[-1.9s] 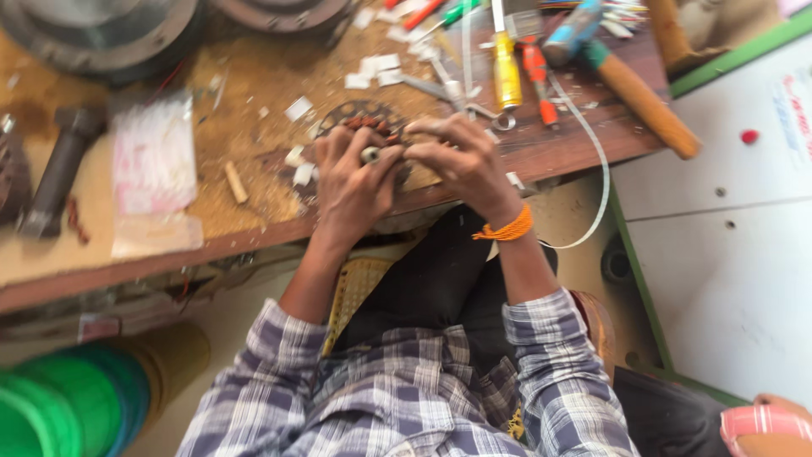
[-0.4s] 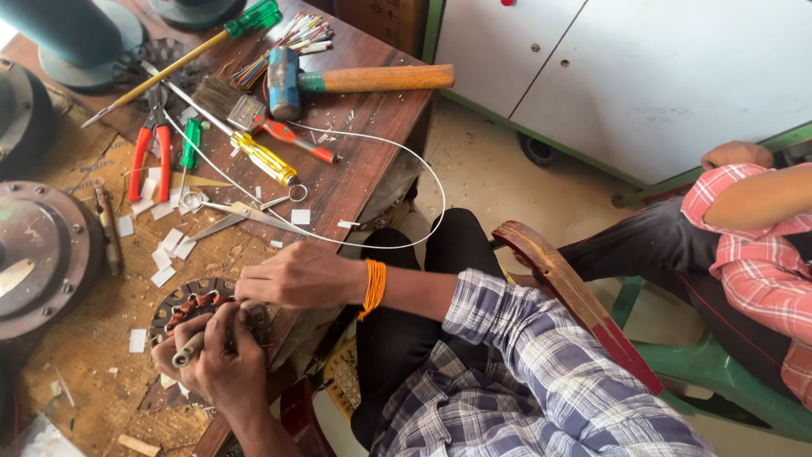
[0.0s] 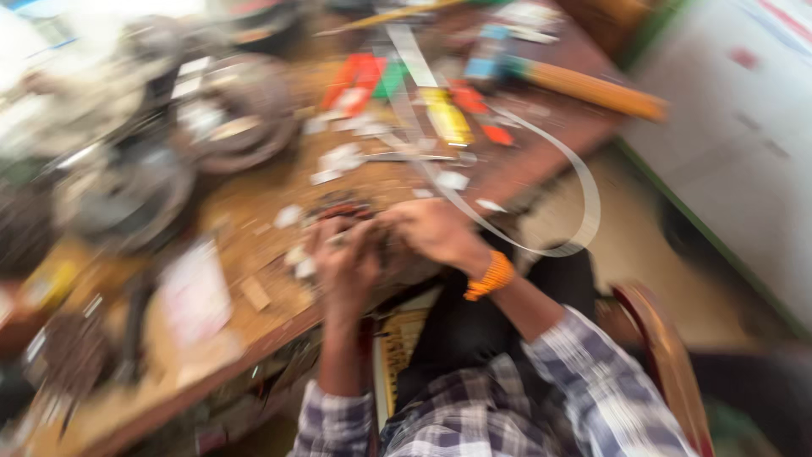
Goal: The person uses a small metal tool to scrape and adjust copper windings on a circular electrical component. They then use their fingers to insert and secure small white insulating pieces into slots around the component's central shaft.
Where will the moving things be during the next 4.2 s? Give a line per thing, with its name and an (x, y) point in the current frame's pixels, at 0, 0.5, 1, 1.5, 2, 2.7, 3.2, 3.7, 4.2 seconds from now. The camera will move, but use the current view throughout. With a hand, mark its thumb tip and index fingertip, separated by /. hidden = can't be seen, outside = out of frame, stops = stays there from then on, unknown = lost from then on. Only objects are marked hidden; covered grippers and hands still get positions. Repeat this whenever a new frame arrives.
left hand: (372, 239)/(373, 224) (377, 229)/(374, 212) (379, 226)/(377, 213) (379, 227)/(377, 214) (381, 227)/(377, 214) (374, 224)/(371, 211) (384, 227)/(379, 216) stops
right hand: (393, 221)/(379, 222) (396, 224)/(383, 217) (405, 224)/(384, 212) (402, 219)/(381, 209) (401, 218)/(384, 207) (392, 216)/(380, 205) (396, 215)/(397, 208) (400, 215)/(399, 217) (399, 219)/(388, 199)

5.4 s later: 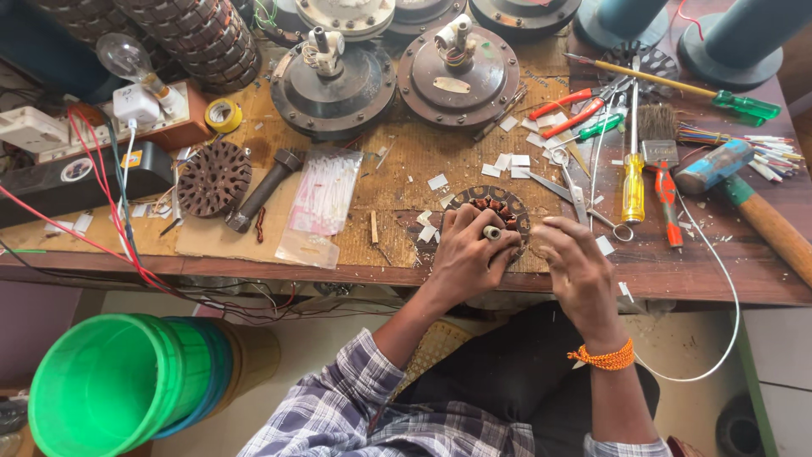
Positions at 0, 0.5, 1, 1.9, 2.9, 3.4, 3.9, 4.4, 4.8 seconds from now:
right hand: (542, 250)/(540, 228) (530, 257)/(534, 246) (542, 242)/(539, 231) (532, 241)/(523, 253) (532, 254)/(527, 234) (523, 255)/(524, 241) (528, 251)/(532, 245) (540, 250)/(540, 236) (527, 258)/(533, 248)

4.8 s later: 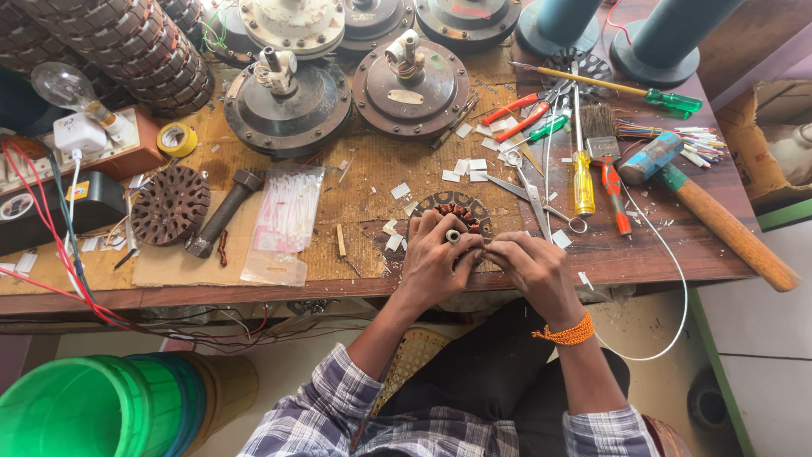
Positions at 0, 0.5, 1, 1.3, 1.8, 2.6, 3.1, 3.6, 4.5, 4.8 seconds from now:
right hand: (488, 255)/(493, 245) (503, 244)/(495, 245) (496, 259)/(490, 246) (494, 254)/(493, 258) (496, 253)/(495, 235) (508, 241)/(496, 247) (498, 261)/(489, 246) (503, 258)/(488, 244) (492, 250)/(498, 249) (494, 244)/(493, 256)

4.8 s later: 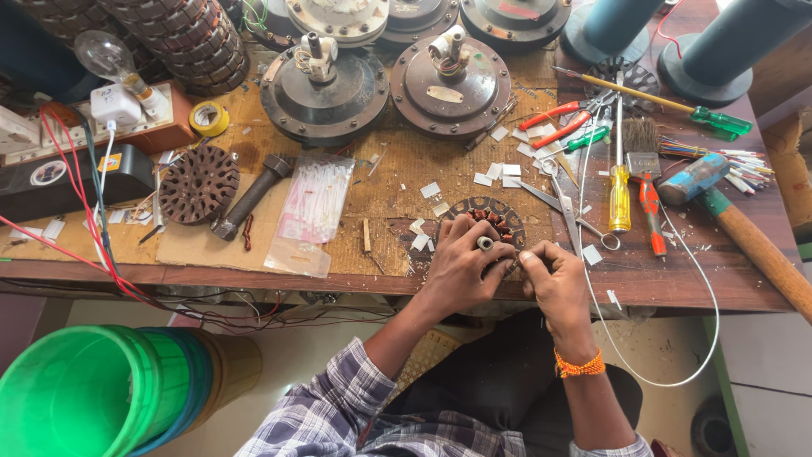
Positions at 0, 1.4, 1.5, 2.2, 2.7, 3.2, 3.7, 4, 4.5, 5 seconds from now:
right hand: (523, 255)/(521, 268) (528, 266)/(535, 252) (532, 267)/(536, 256) (537, 275)/(530, 260) (531, 281)/(525, 274) (523, 274)/(524, 266) (532, 267)/(528, 253) (521, 271)/(521, 260) (531, 262)/(522, 257) (528, 271)/(521, 256)

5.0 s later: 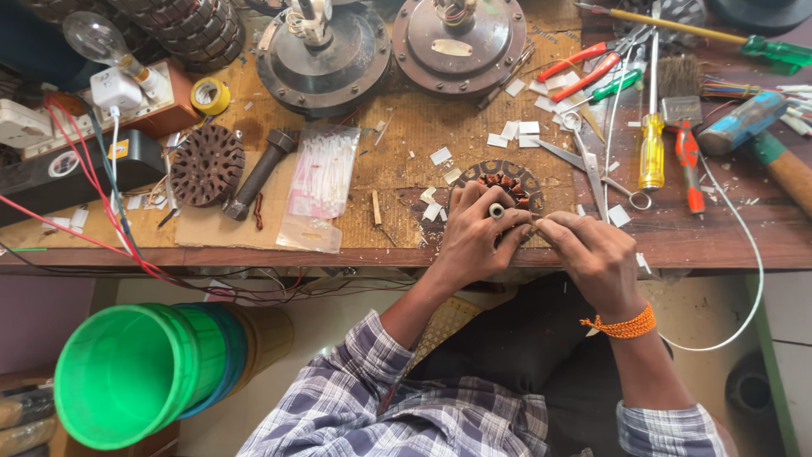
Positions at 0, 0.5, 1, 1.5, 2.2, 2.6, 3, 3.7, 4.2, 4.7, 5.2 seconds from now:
right hand: (549, 235)/(542, 219) (543, 233)/(545, 228) (550, 237)/(544, 221) (544, 232)/(546, 230) (548, 236)/(549, 226) (561, 219)/(552, 214) (552, 238)/(543, 223) (559, 221)/(556, 214) (560, 246)/(544, 226) (547, 233)/(546, 237) (561, 231)/(556, 212)

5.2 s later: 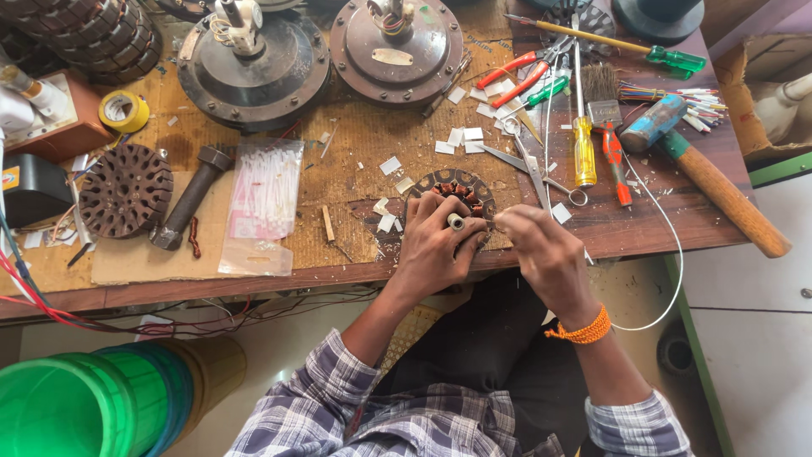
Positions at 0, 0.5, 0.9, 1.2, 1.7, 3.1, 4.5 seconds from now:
right hand: (509, 233)/(502, 216) (495, 241)/(497, 229) (495, 229)/(491, 243) (507, 236)/(499, 219) (500, 240)/(494, 228) (508, 240)/(492, 221) (493, 240)/(491, 245)

